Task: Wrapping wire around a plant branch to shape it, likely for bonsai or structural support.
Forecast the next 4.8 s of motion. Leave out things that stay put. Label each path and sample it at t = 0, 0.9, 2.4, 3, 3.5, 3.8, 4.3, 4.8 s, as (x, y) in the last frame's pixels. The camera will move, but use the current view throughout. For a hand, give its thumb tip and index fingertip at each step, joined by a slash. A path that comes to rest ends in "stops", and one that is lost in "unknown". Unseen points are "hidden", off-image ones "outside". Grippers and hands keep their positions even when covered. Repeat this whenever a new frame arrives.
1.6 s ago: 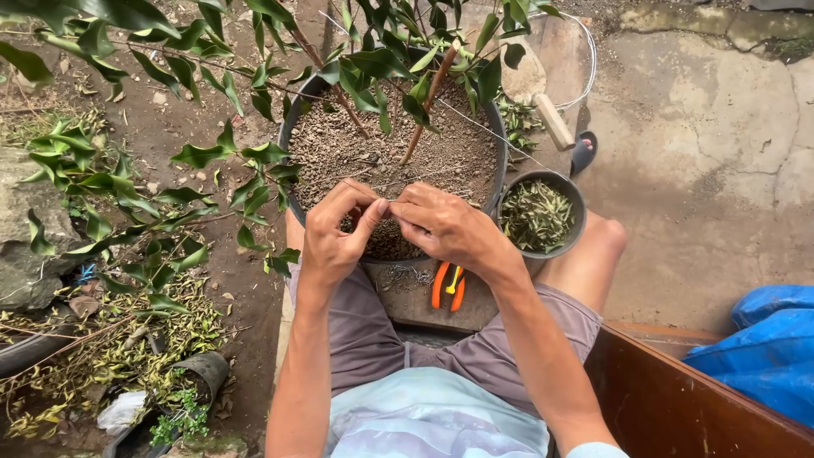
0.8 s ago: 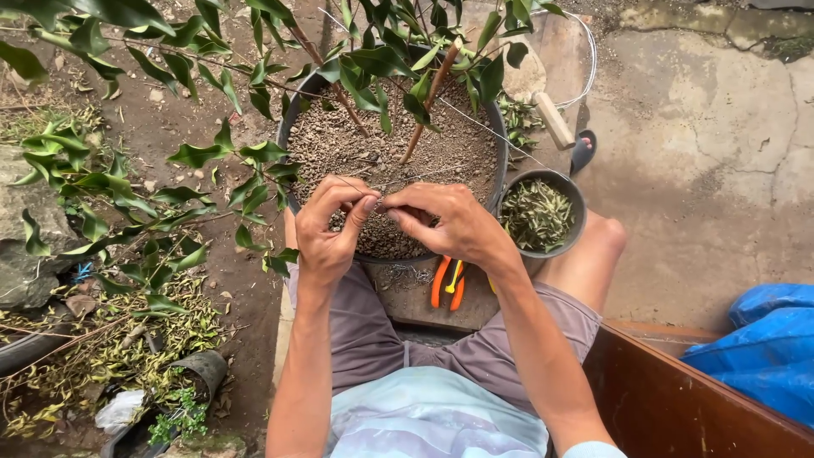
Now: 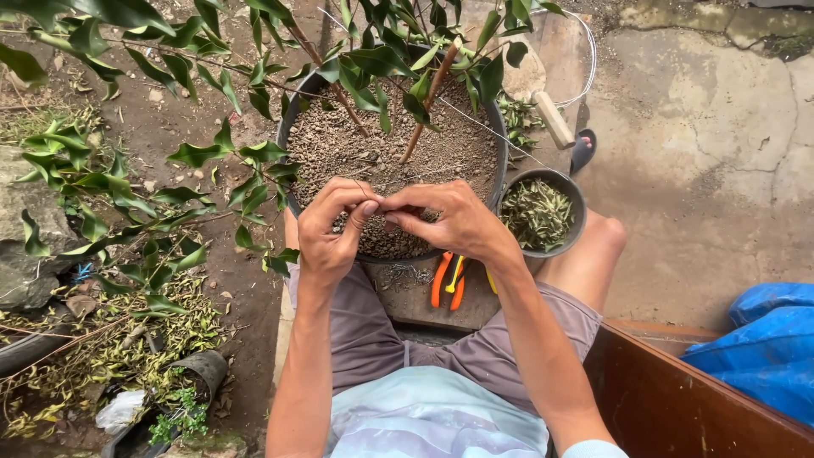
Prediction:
thin silver wire piece: (379, 202) (372, 204) (388, 194) (370, 216) (376, 220) (374, 219) (375, 205) (391, 197)
left hand: (372, 198)/(381, 199) (342, 198)/(348, 203) (358, 188)/(370, 187) (344, 189)/(363, 208) (354, 193)/(372, 210) (348, 194)/(367, 213) (337, 181)/(345, 173) (366, 183)/(367, 178)
right hand: (390, 218)/(372, 207) (389, 221)/(373, 211) (394, 203)/(384, 190) (386, 225)/(368, 219) (387, 227)/(376, 219) (382, 226)/(369, 218) (390, 215)/(379, 201) (405, 207)/(404, 202)

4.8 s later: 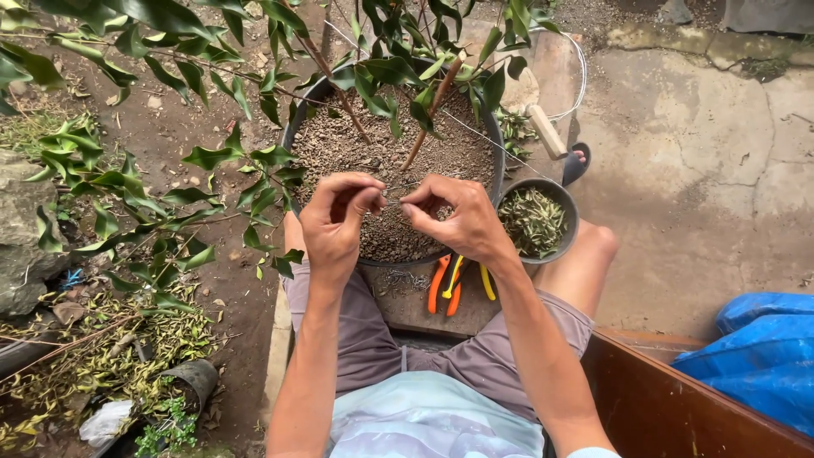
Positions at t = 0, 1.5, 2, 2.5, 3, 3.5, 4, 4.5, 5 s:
left hand: (371, 185)/(371, 181) (399, 193)/(400, 192) (395, 190)/(396, 204) (393, 192)/(394, 203) (386, 182)/(391, 197) (387, 186)/(387, 206) (381, 184)/(380, 202) (379, 182)/(383, 195) (401, 193)/(399, 188)
right hand: (406, 210)/(406, 205) (411, 201)/(411, 196) (411, 212)/(409, 209) (408, 214)/(411, 212) (406, 206)/(402, 202) (406, 221)/(406, 222) (402, 217)/(407, 216) (403, 203)/(400, 202) (409, 199)/(407, 197)

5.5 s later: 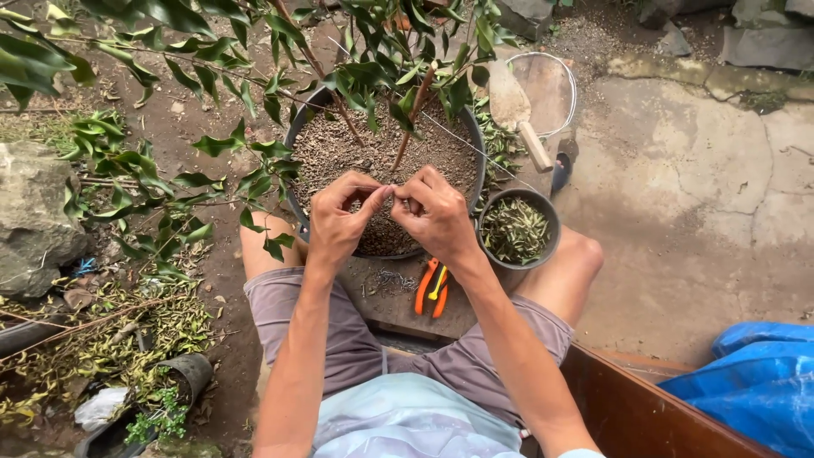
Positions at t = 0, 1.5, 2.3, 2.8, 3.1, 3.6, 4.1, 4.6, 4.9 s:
thin silver wire piece: (393, 188) (368, 183) (368, 181) (384, 185) (387, 186) (368, 185) stops
left hand: (390, 187)/(384, 192) (358, 177)/(368, 186) (354, 171)/(362, 180) (376, 186)/(375, 188) (376, 184)/(376, 187) (359, 174)/(367, 193) (346, 170)/(363, 182) (346, 171)/(361, 179) (334, 170)/(353, 176)
right hand: (397, 196)/(396, 199) (380, 196)/(373, 193) (383, 193)/(377, 189) (389, 195)/(387, 194) (390, 196)/(388, 195) (381, 194)/(376, 190) (379, 209)/(372, 205) (383, 204)/(381, 199) (384, 206)/(382, 201)

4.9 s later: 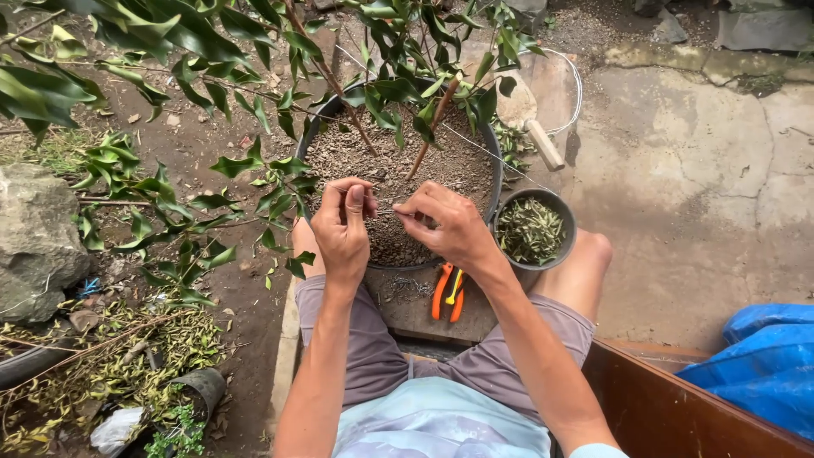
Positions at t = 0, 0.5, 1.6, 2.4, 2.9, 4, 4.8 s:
left hand: (355, 186)/(373, 191) (359, 186)/(372, 193) (346, 184)/(359, 184) (357, 191)/(371, 193) (358, 193)/(370, 191) (339, 192)/(354, 189) (368, 195)/(382, 199)

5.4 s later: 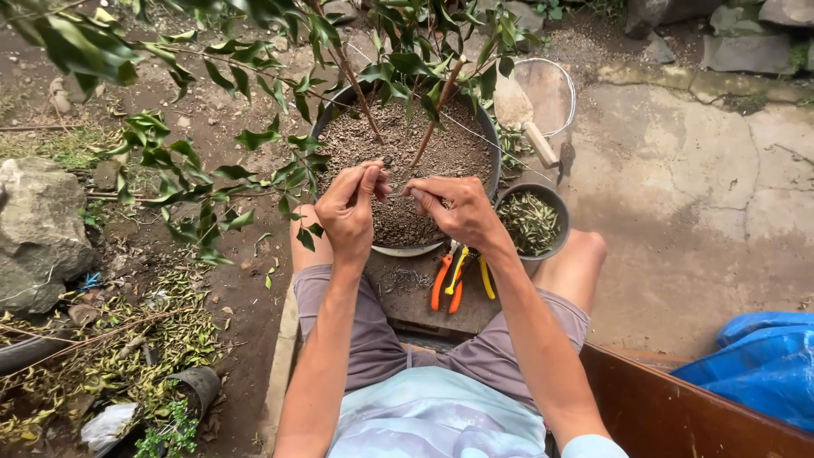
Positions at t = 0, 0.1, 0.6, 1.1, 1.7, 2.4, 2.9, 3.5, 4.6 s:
thin silver wire piece: (397, 188) (399, 189) (416, 185) (415, 200) stops
small coiled wire piece: hidden hidden hidden hidden hidden hidden hidden (422, 276) (403, 183)
left hand: (371, 170)/(380, 165) (373, 171)/(381, 165) (367, 269)/(361, 255) (402, 283)/(392, 267) (382, 264)/(383, 258) (386, 267)/(390, 262) (407, 280)/(401, 269) (417, 284)/(412, 275) (408, 190)/(409, 188)
right hand: (417, 192)/(403, 187) (419, 193)/(404, 187) (435, 192)/(433, 185) (414, 289)/(412, 280) (414, 268)/(415, 264) (413, 273)/(412, 262) (435, 263)/(431, 261) (432, 264)/(427, 261) (409, 193)/(405, 174)

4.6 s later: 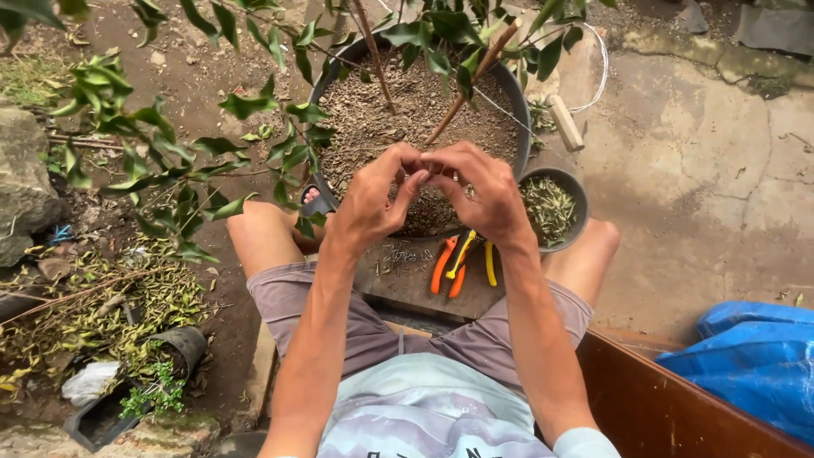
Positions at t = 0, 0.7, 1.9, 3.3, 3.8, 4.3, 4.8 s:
small coiled wire piece: (421, 167) (430, 162) (428, 176) stops
left hand: (426, 174)/(427, 172) (425, 169)/(434, 151) (415, 169)/(413, 181) (421, 184)/(421, 185) (423, 188)/(417, 191) (425, 178)/(428, 175) (423, 188)/(422, 188)
right hand: (428, 179)/(425, 158) (437, 165)/(438, 156) (439, 180)/(437, 179) stops

